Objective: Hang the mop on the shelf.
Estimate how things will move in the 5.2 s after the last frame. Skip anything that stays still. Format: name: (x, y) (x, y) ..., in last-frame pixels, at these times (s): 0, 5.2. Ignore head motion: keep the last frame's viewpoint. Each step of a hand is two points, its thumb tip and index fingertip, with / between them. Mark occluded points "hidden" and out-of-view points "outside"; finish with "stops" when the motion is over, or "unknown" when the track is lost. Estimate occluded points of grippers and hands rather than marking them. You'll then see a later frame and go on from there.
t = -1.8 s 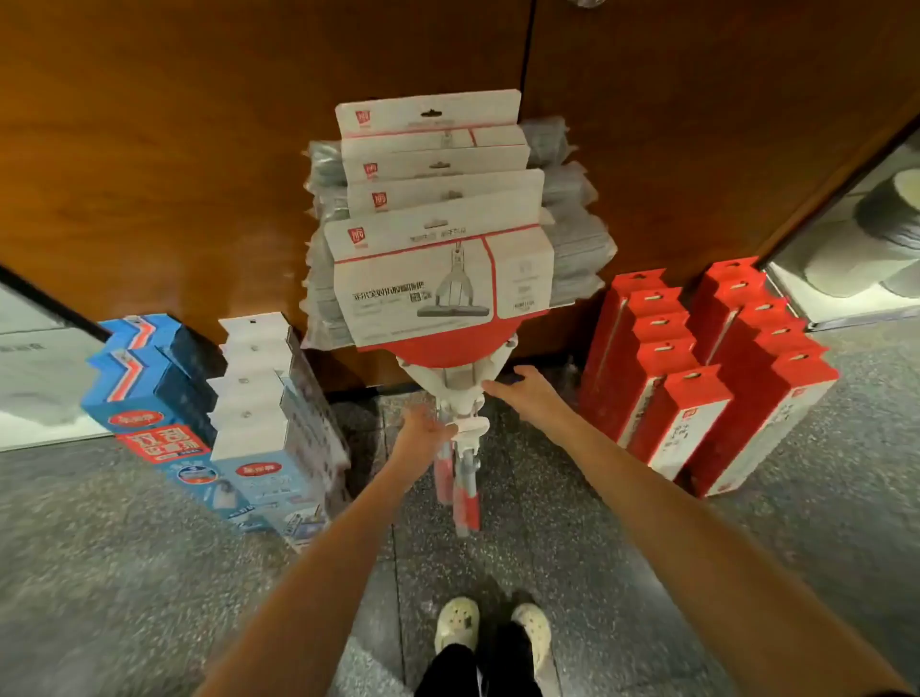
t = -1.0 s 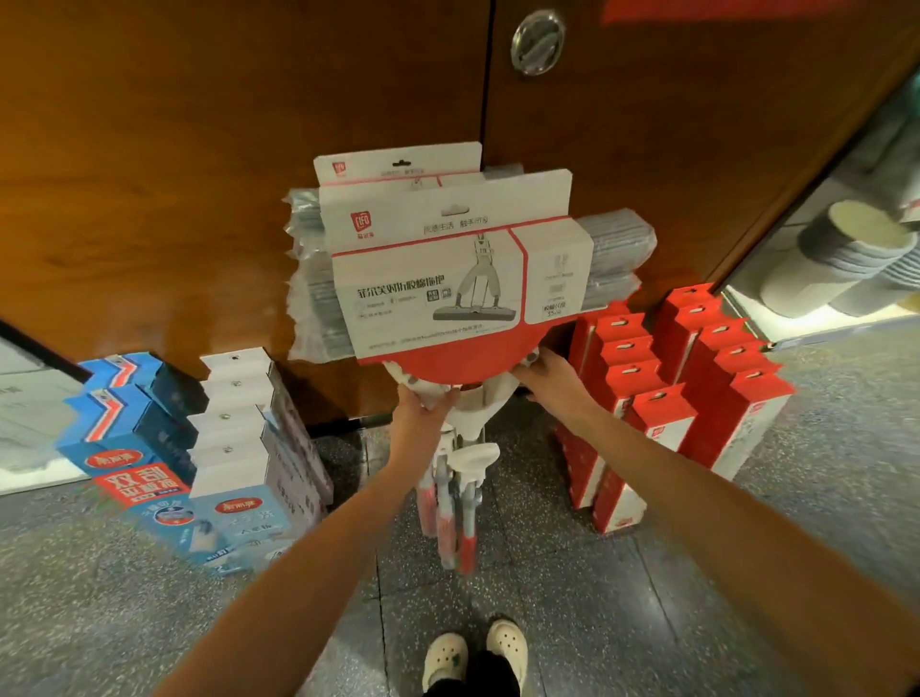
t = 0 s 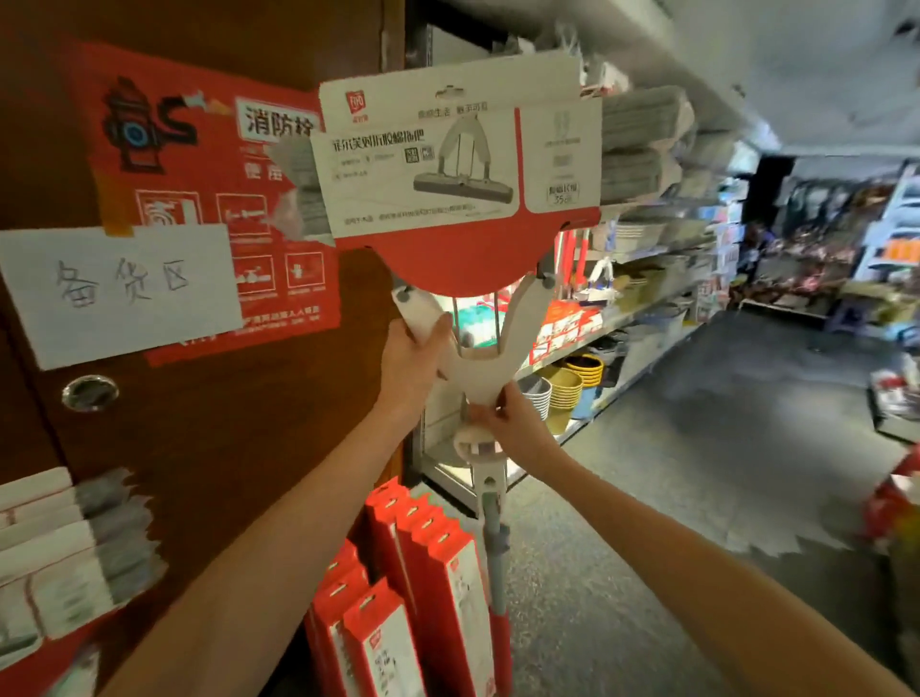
sponge mop with red and grey handle: (482, 377) (480, 140)
left hand: (446, 315)/(434, 312) (468, 228)/(467, 228)
right hand: (472, 406)/(480, 389) (468, 209)/(462, 210)

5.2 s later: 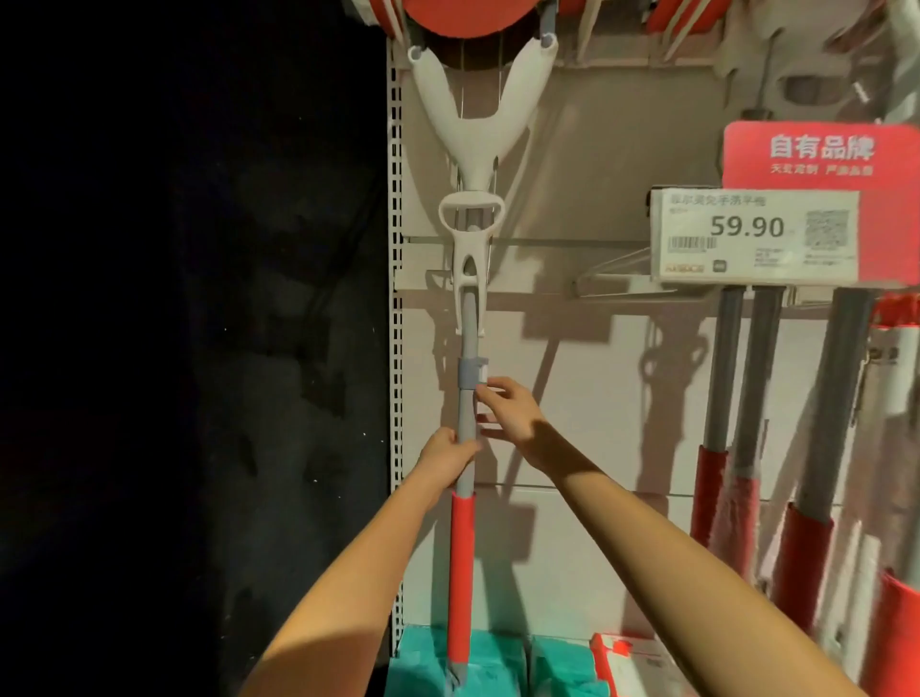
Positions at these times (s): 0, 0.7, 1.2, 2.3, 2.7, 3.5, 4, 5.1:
left hand: (481, 443)/(475, 443) outside/(225, 668) unknown
right hand: (476, 386)/(477, 384) (302, 693)/(319, 644) unknown

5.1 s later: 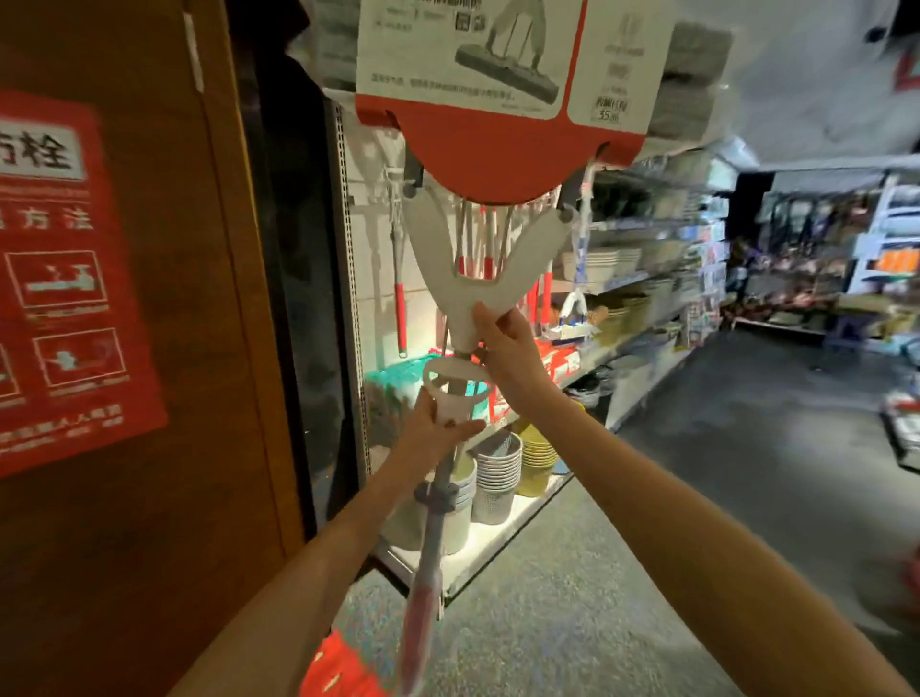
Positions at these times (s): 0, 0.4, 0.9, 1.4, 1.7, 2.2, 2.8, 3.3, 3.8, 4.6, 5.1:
sponge mop with red and grey handle: (474, 305) (533, 237) (540, 186) (513, 161) (505, 136) (481, 122) (436, 133) (405, 151) stops
left hand: (480, 422)/(454, 390) (537, 311)/(523, 297) (553, 235)/(544, 237) (517, 207)/(517, 205) (510, 187)/(502, 187) (479, 164)/(475, 168) (437, 171)/(433, 174) (407, 189)/(402, 188) (400, 201)/(387, 198) (453, 275)/(440, 268) (433, 370)/(425, 360)
right hand: (473, 312)/(467, 311) (533, 280)/(521, 286) (532, 300)/(530, 300) (506, 271)/(512, 278) (489, 250)/(493, 256) (463, 224)/(465, 232) (429, 229)/(428, 235) (402, 242)/(403, 249) (409, 259)/(406, 260) (478, 282)/(470, 281) (452, 343)/(429, 346)

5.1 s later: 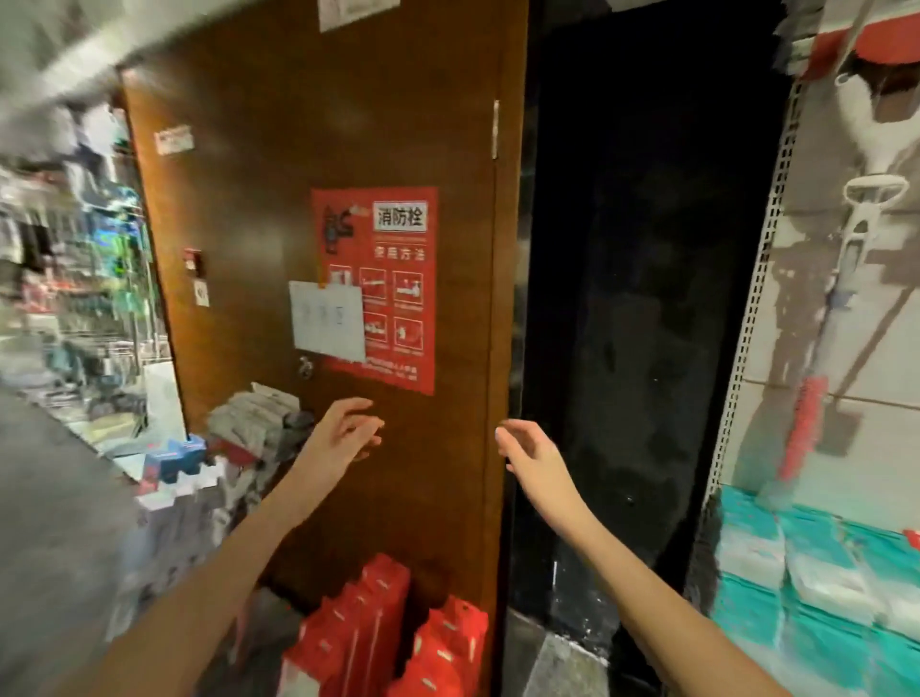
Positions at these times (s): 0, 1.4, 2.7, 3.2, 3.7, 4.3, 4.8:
sponge mop with red and grey handle: hidden (145, 435) (225, 485) (186, 413) (168, 400) (323, 420) (711, 357)
left hand: (374, 421)/(376, 406) (128, 412)/(131, 405) (230, 464)/(241, 457) (196, 377)/(216, 376) (167, 343)/(195, 333) (311, 355)/(326, 356) (612, 521)/(621, 534)
right hand: (496, 429)/(496, 422) (170, 417)/(179, 416) (243, 463)/(254, 467) (204, 384)/(212, 391) (165, 407)/(172, 401) (316, 442)/(316, 447) (619, 386)/(618, 408)

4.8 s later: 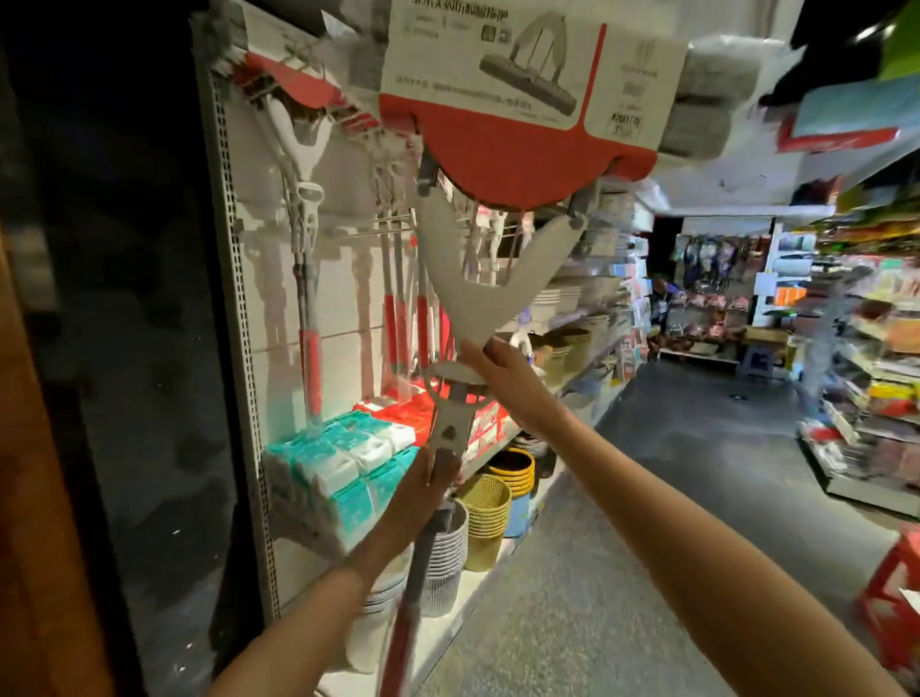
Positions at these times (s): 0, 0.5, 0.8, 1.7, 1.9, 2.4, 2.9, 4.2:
sponge mop with red and grey handle: (477, 309) (452, 202) (429, 157) (397, 134) (388, 129) (379, 119) (365, 125) (337, 164)
left hand: (457, 450)/(458, 456) (427, 309)/(440, 328) (408, 245)/(412, 271) (394, 213)/(397, 239) (384, 209)/(388, 235) (379, 207)/(378, 230) (369, 205)/(371, 226) (317, 296)/(317, 297)
right hand: (462, 346)/(457, 363) (466, 233)/(450, 253) (447, 261)/(439, 275) (395, 247)/(396, 261) (384, 247)/(386, 257) (376, 246)/(377, 252) (370, 249)/(368, 249) (373, 302)/(367, 297)

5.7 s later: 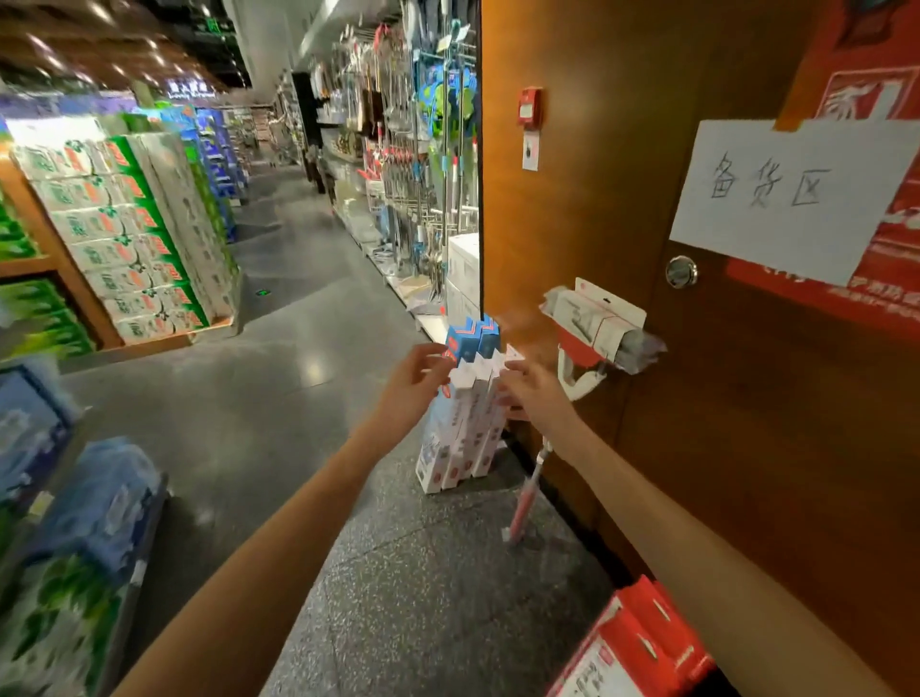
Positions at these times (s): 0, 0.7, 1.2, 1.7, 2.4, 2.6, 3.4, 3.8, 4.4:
sponge mop with red and grey handle: (572, 391) (572, 391) (572, 391) (572, 427) (579, 374) (578, 346) (633, 273) hidden hidden
left hand: (449, 358)/(451, 351) (518, 324)/(521, 326) (548, 391)/(551, 382) (554, 459)/(553, 455) (544, 426)/(545, 425) (535, 406)/(536, 404) (515, 469)/(513, 460) outside unknown
right hand: (498, 368)/(501, 366) (541, 344)/(547, 349) (563, 395)/(575, 407) (563, 424)/(566, 420) (548, 357)/(552, 358) (543, 333)/(543, 331) (518, 259)/(517, 284) unknown

